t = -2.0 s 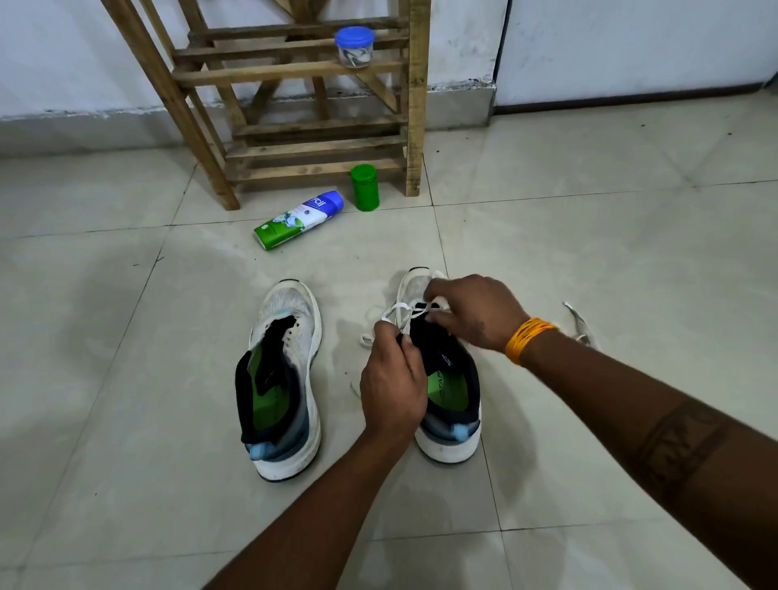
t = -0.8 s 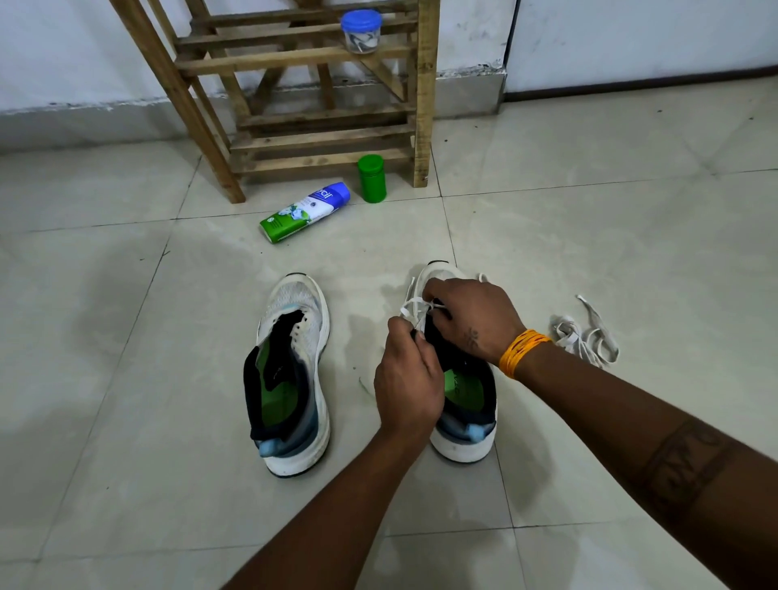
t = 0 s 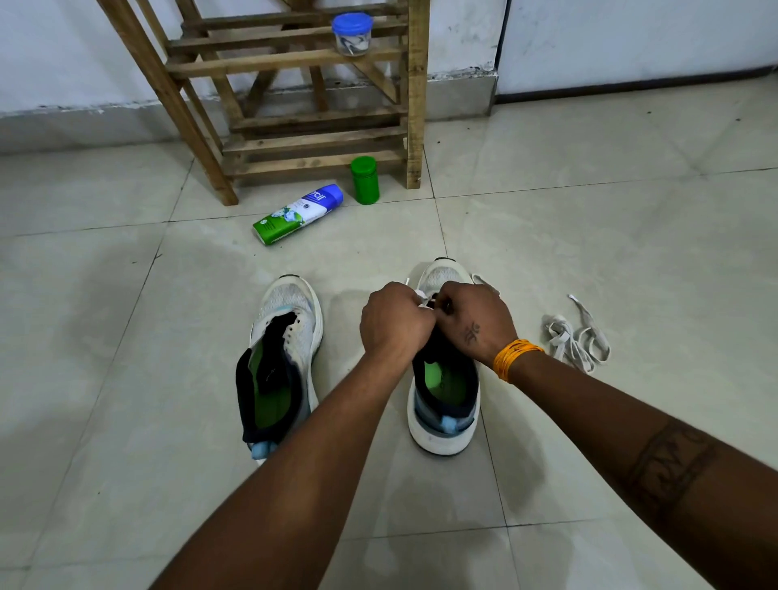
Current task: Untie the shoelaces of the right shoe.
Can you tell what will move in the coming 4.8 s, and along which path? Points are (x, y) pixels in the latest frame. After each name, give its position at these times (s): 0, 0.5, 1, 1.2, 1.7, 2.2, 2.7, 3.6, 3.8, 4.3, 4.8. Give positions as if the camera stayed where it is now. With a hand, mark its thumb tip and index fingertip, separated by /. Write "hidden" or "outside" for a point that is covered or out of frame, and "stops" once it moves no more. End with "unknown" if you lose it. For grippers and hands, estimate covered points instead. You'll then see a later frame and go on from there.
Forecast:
white shoelace: (428, 300) (447, 301) (483, 286) (442, 301) (428, 295) (433, 296) (417, 307) (420, 310) (428, 307) (411, 319) (413, 315)
left hand: (417, 314)/(422, 303) (409, 316)/(419, 310) (429, 306)/(430, 299) (427, 309)/(429, 307) (408, 323)/(409, 324) (403, 329)/(406, 327) (404, 331)/(407, 327) (407, 340)/(409, 335) stops
right hand: (435, 308)/(440, 315) (470, 279)/(478, 280) (455, 304)/(455, 310) (448, 305)/(438, 300) (454, 284)/(460, 280) (460, 280)/(468, 281) (439, 295)/(446, 289) (438, 312)/(440, 301) (468, 278)/(476, 275) (431, 311)/(440, 307) (440, 303)/(445, 300)

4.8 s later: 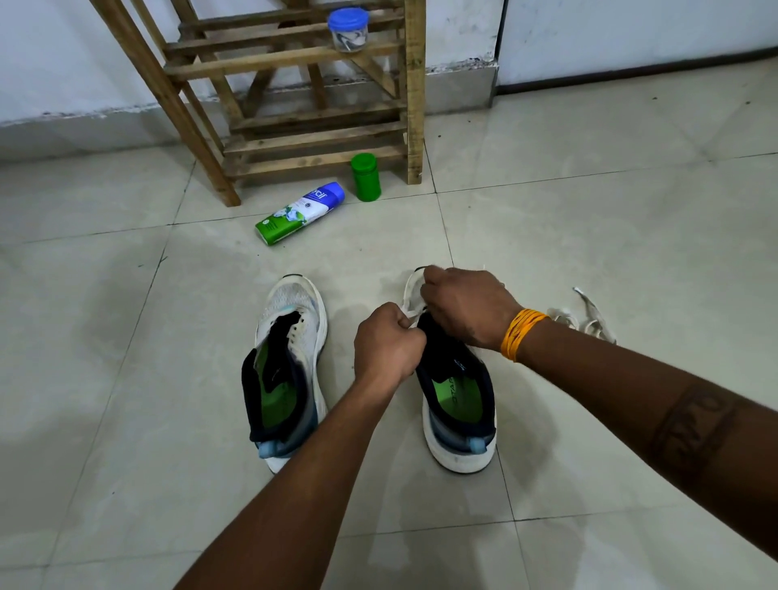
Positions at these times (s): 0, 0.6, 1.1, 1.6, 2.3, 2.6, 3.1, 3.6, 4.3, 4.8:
white shoelace: (416, 311) (428, 300) (420, 313) (420, 315) (475, 311) (472, 305) (444, 319) (450, 319) (474, 298) (471, 297)
right hand: (443, 298)/(448, 295) (462, 276)/(471, 273) (445, 299)/(450, 297) (439, 312)/(446, 305) (482, 270)/(488, 261) (479, 316)/(474, 306) (439, 313)/(436, 326) (462, 310)/(459, 311) (497, 294)/(500, 293) (497, 296)/(499, 294)

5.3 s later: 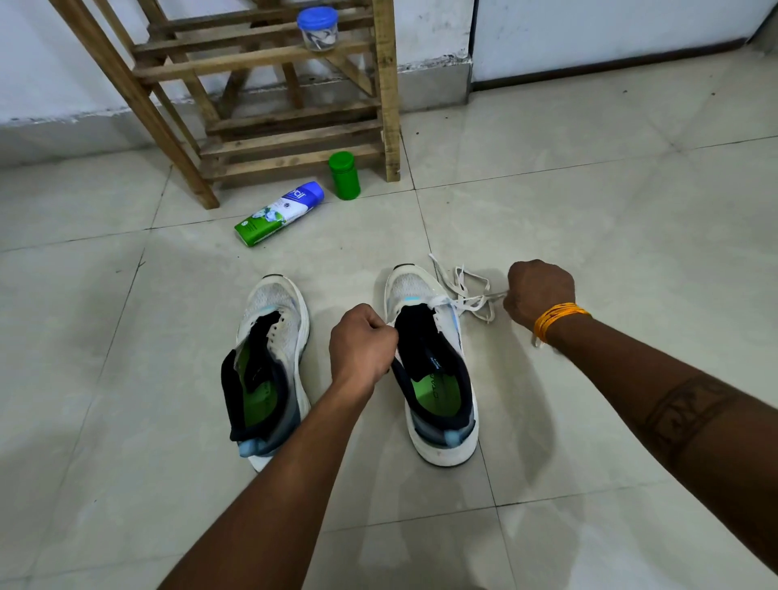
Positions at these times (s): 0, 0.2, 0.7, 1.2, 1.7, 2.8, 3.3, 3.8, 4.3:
white shoelace: (469, 296) (462, 296) (440, 307) (440, 307) (441, 300) (469, 295) (437, 303) (469, 297) (443, 298)
right hand: (516, 292)/(521, 285) (485, 295)/(484, 280) (451, 301)/(454, 304) (449, 305)/(456, 307) (455, 297)/(464, 299) (483, 303)/(482, 292) (443, 305)/(432, 303) (494, 294)/(494, 285) (474, 295)/(478, 294)

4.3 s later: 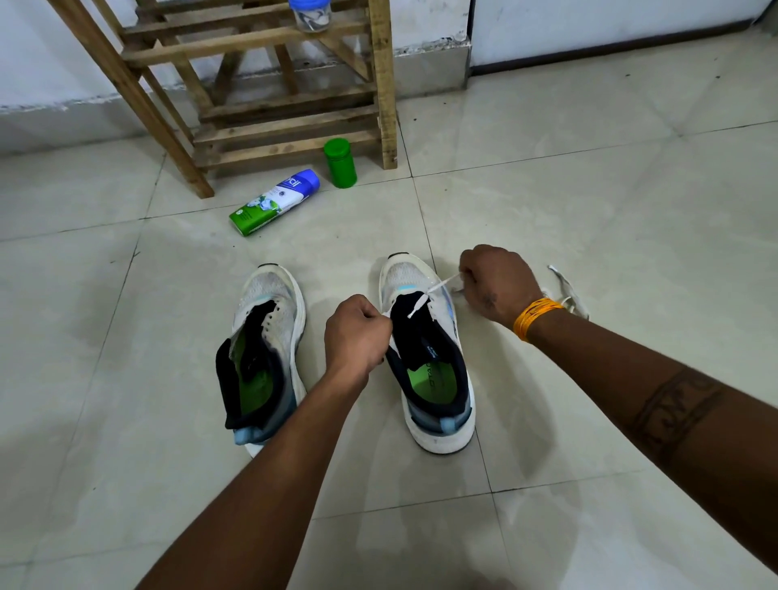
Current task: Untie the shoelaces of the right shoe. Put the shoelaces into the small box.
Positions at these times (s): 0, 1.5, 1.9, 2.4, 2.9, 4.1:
white and black sneaker: (427, 353) (469, 330) stops
white shoelace: (440, 287) (474, 285) (506, 234) (486, 261) (507, 266) (548, 298)
left hand: (376, 331)/(378, 326) (451, 269)/(460, 267) (507, 200)/(519, 226) (483, 208)/(488, 227) (480, 217)/(501, 240) (550, 286)/(545, 282)
right hand: (471, 283)/(475, 282) (487, 299)/(493, 292) (495, 244)/(499, 244) (511, 249)/(506, 241) (511, 266)/(511, 244) (562, 303)/(560, 289)

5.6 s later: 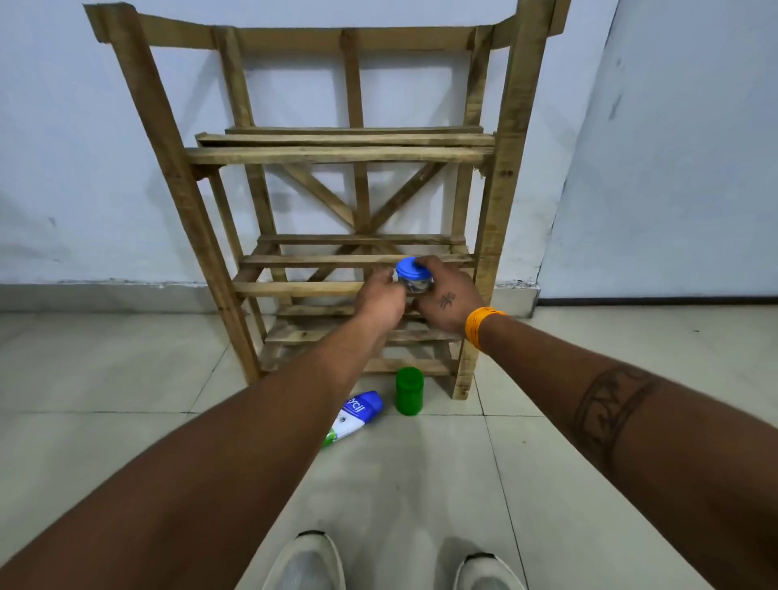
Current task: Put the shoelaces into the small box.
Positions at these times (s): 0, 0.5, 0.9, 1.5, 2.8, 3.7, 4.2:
small clear plastic box: (413, 283) (450, 334) outside outside outside outside outside
round blue lid: (413, 268) (460, 319) outside outside outside stops
bundle of white shoelaces: (413, 286) (486, 396) (578, 535) outside outside outside outside
left hand: (397, 294)/(407, 273) (425, 321)/(433, 310) (614, 561)/(656, 587) outside outside outside outside
right hand: (419, 299)/(420, 264) (440, 327)/(462, 317) outside outside outside outside outside

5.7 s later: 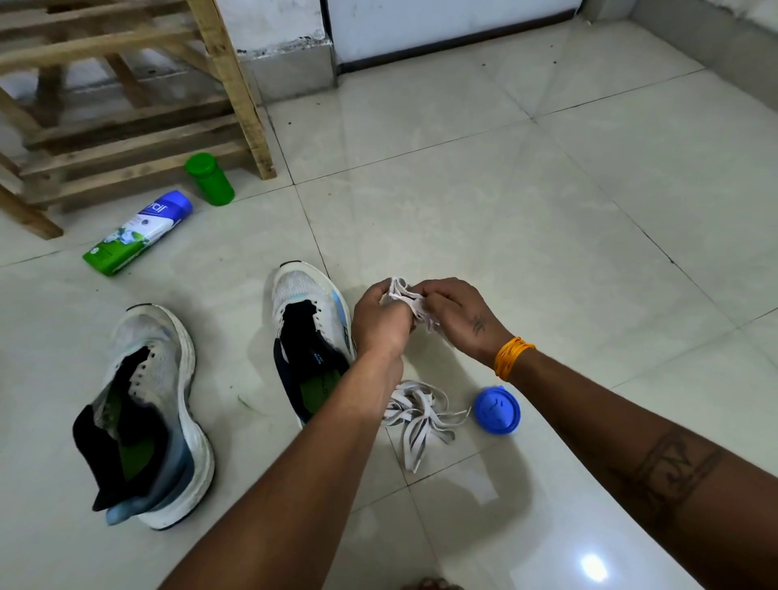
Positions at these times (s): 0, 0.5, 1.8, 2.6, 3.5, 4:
white shoelace: (407, 299) (410, 292) (413, 291) (405, 292) (392, 293) (413, 303)
white shoelace: (415, 304) (413, 297) (417, 296) (408, 296) (395, 295) (415, 307)
small clear plastic box: (399, 305) (406, 308) (415, 303) (404, 302) (393, 300) (412, 309)
left hand: (409, 308)/(408, 281) (409, 301)/(413, 287) (416, 296)/(408, 275) (415, 298)/(403, 278) (391, 301)/(384, 285) (418, 302)/(411, 291)
right hand: (429, 301)/(410, 307) (419, 300)/(419, 304) (424, 293)/(431, 285) (421, 299)/(412, 293) (423, 295)/(431, 300) (424, 302)/(425, 304)

